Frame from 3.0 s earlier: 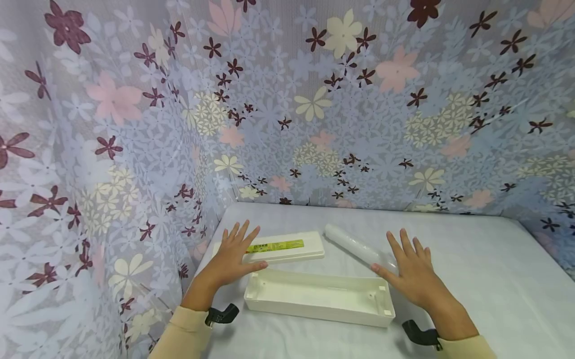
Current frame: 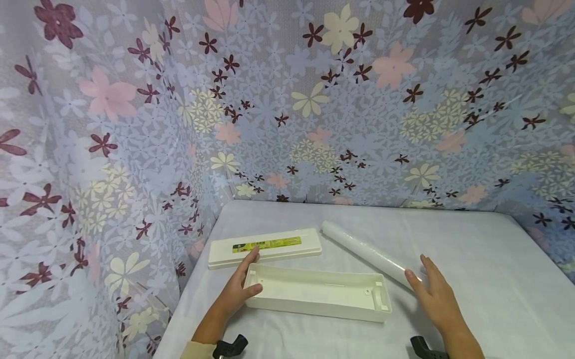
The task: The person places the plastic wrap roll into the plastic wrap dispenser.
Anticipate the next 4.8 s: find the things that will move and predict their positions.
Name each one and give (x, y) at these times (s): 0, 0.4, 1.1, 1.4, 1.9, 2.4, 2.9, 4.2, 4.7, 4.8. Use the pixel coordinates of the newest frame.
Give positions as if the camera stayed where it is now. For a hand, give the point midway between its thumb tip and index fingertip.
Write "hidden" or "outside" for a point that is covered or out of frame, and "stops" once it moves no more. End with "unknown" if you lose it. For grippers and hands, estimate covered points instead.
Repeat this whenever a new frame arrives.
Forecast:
right hand: (421, 261) (420, 264) (411, 269) (410, 271) (412, 272) (413, 273) (412, 271) (416, 266) stops

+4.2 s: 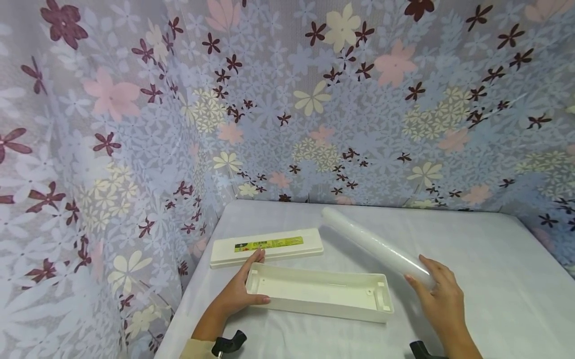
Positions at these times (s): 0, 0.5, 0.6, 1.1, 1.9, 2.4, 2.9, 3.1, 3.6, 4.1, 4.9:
plastic wrap roll: (377, 246) (375, 246) (375, 246) (370, 248) (364, 252) (360, 253) (357, 254) (356, 255) (352, 258) (344, 264) (336, 272)
right hand: (419, 266) (417, 265) (416, 265) (413, 265) (407, 267) (406, 268) (404, 268) (403, 268) (399, 269) (393, 272) (385, 276)

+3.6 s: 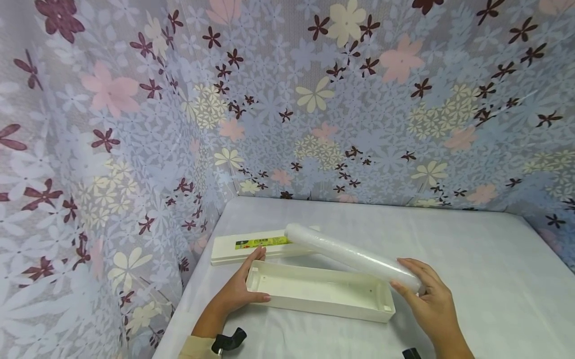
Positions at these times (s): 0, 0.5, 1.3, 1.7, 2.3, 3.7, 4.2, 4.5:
plastic wrap roll: (353, 257) (345, 263) (337, 271) (333, 275) (327, 280) (321, 284) stops
right hand: (401, 269) (395, 273) (387, 276) (383, 279) (379, 282) (371, 286) stops

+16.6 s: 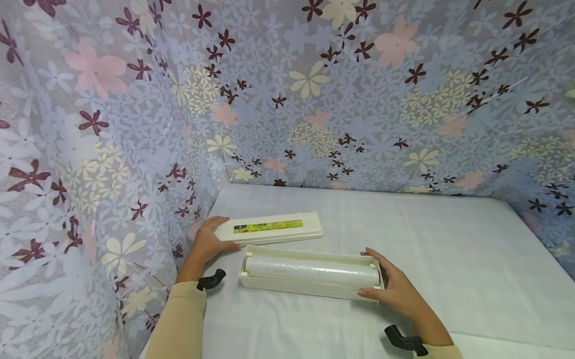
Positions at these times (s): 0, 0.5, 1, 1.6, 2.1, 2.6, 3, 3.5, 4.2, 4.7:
white dispenser lid with yellow-green label: (267, 228) (266, 222) (268, 219) (275, 222) (283, 228) (288, 234) (294, 241) (300, 247) (307, 255) (309, 258)
left hand: (243, 231) (242, 226) (241, 223) (246, 226) (252, 229) (255, 233) (260, 238) (264, 241) (271, 248) (273, 251)

